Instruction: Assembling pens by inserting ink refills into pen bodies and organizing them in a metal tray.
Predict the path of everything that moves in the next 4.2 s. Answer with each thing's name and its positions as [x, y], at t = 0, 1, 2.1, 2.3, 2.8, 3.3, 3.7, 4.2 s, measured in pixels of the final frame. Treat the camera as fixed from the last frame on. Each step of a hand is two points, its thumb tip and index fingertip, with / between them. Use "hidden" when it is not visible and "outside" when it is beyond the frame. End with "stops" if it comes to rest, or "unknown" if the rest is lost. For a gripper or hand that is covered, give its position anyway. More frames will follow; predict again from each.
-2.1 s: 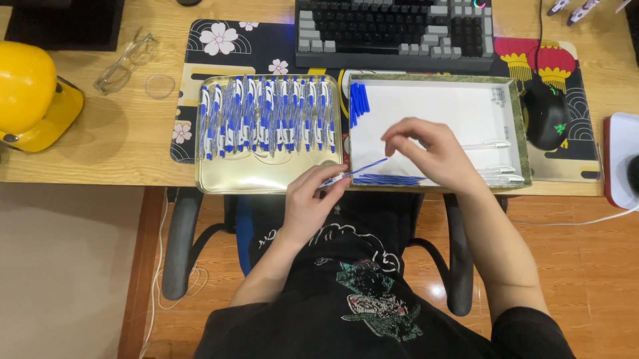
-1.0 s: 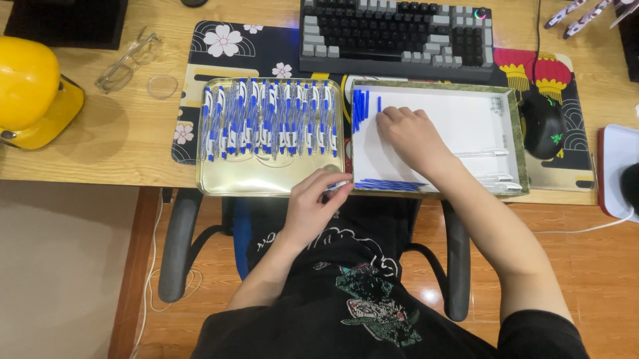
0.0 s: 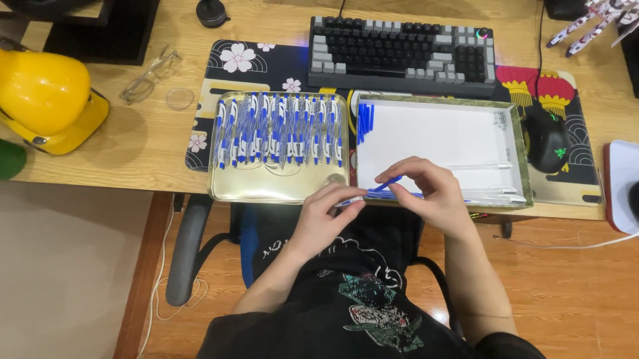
clear pen with white clip: [341, 203] [337, 209] [334, 203] [337, 205] [359, 205] [367, 213] [333, 191] [257, 147]
short blue pen plunger: [388, 183] [371, 197] [358, 195] [361, 199] [380, 208] [386, 215] [359, 181] [227, 151]
left hand: [362, 203]/[366, 193] [359, 203]/[364, 196] [357, 198]/[359, 189] [357, 197]/[362, 192] [363, 207]/[367, 200] [368, 215]/[373, 207] [339, 196]/[343, 185] [252, 152]/[247, 145]
right hand: [387, 188]/[387, 176] [375, 201]/[376, 192] [363, 201]/[355, 200] [364, 202]/[357, 199] [379, 211]/[373, 204] [383, 224]/[370, 214] [398, 210]/[381, 188] [402, 234]/[380, 215]

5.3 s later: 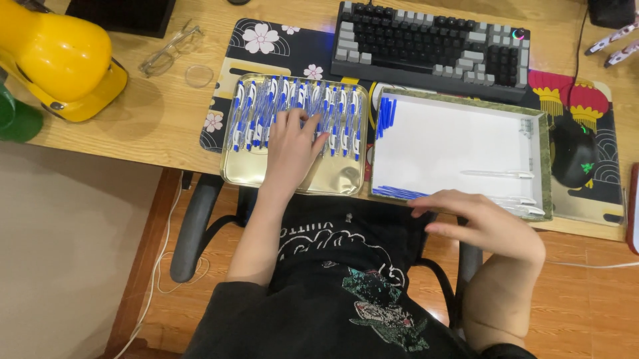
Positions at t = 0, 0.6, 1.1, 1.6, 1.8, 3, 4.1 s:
clear pen with white clip: [498, 174] [492, 174] [438, 193] [407, 189] [400, 181] hidden [374, 213]
black computer mouse: [573, 154] [573, 154] [573, 154] [573, 154] [574, 128] [581, 153] [581, 153]
left hand: [326, 135]/[318, 116] [330, 137]/[322, 118] [380, 207]/[381, 184] [375, 200]/[381, 188] [369, 191]/[376, 180] [374, 257]/[382, 242] [380, 218]/[376, 218]
right hand: [429, 230]/[407, 206] [497, 181]/[495, 182] [445, 198]/[446, 191] [467, 161]/[462, 141] [534, 152]/[541, 143] [513, 160]/[516, 159] [372, 250]/[371, 246]

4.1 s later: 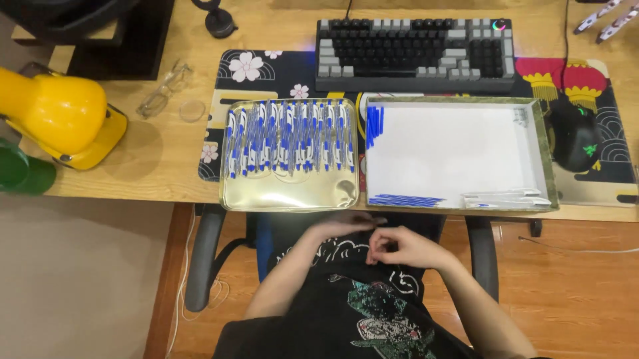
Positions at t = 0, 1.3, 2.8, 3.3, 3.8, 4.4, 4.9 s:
clear pen with white clip: [373, 220] hidden [373, 226] [364, 231] [369, 239] [344, 213] [340, 215]
thin blue ink refill: hidden hidden hidden hidden [400, 200] [387, 219] [380, 220]
left hand: [380, 225]/[378, 225] [373, 208]/[366, 223] [385, 233]/[385, 226] [376, 238]/[381, 233] [382, 249]/[386, 248] [370, 222]/[370, 209] [366, 217]/[368, 210]
right hand: [372, 259]/[371, 255] [385, 226]/[380, 221] [384, 227]/[390, 241] [393, 207]/[395, 198] [399, 201]/[402, 199] [399, 226]/[397, 223] [391, 229]/[387, 224]

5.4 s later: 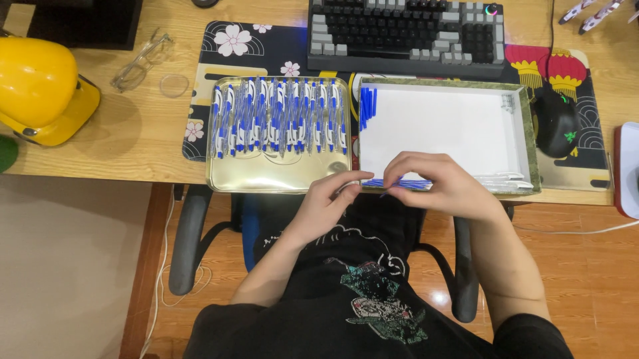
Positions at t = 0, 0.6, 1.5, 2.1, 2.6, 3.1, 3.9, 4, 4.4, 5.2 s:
thin blue ink refill: [385, 192] [405, 161] [397, 166] [393, 166] [369, 177] hidden hidden hidden hidden hidden
short blue pen plunger: hidden hidden hidden hidden hidden [376, 100] [405, 132] [400, 143] [382, 175] [375, 185]
right hand: [389, 194]/[384, 184] [404, 161]/[405, 153] [395, 167]/[394, 161] [395, 165]/[394, 159] [375, 180]/[366, 169] [395, 131]/[376, 106] [407, 139]/[405, 129] [401, 150]/[394, 128] [389, 175]/[386, 166] [382, 187]/[382, 179]

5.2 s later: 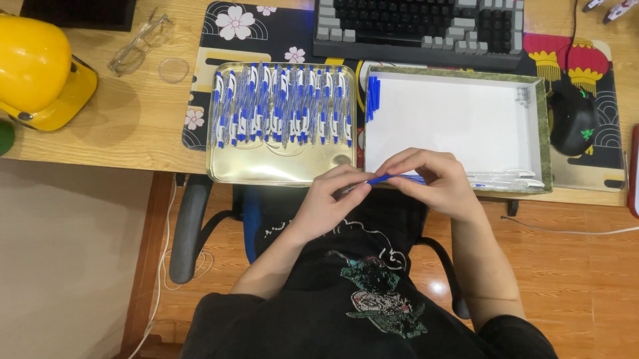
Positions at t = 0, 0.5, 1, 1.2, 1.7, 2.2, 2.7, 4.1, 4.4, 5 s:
clear pen with white clip: [346, 190] [346, 191] [355, 195] [354, 185] [343, 189] [356, 189] [357, 190] [295, 154] [329, 108] [316, 97]
short blue pen plunger: [380, 179] [379, 181] [372, 188] [365, 176] [326, 164] [330, 163] [333, 161] [266, 121] [349, 80] hidden
black computer mouse: [572, 122] [572, 122] [572, 122] [572, 122] [590, 98] [599, 105] [605, 107] hidden [584, 109] [585, 111]
left hand: [368, 186]/[376, 176] [370, 187]/[378, 177] [376, 194]/[382, 184] [364, 184]/[371, 178] [328, 153]/[327, 188] [337, 154]/[336, 178] [333, 150]/[339, 181] [279, 129]/[294, 112] [334, 113]/[333, 80] [315, 109]/[322, 82]
right hand: [388, 182]/[387, 173] [388, 184]/[387, 175] [391, 194]/[377, 183] [536, 126]/[529, 105] [565, 110]/[595, 86] [570, 115]/[594, 95] [573, 118]/[597, 100] unknown

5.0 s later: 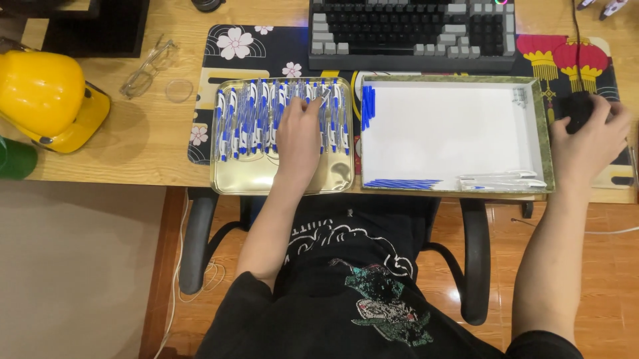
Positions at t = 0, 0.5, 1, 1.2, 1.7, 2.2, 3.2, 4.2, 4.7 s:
clear pen with white clip: hidden hidden hidden hidden hidden hidden [492, 177] [403, 187] [405, 192]
black computer mouse: [578, 113] [578, 113] [577, 113] [575, 112] [572, 113] [572, 114] [581, 127] stops
left hand: [312, 124]/[317, 98] [329, 120]/[328, 125] [348, 146]/[346, 146] [373, 176]/[374, 164] [389, 193]/[387, 186] [389, 193]/[390, 182] [379, 196]/[385, 186] [376, 201]/[384, 187] [379, 205]/[386, 193]
right hand: [567, 123]/[590, 102] [569, 122]/[589, 101] [567, 120]/[589, 100] [567, 120]/[588, 100] [566, 121]/[586, 100] [565, 121]/[586, 100] [479, 176]/[476, 182] [484, 123]/[500, 102] [497, 116]/[502, 112]

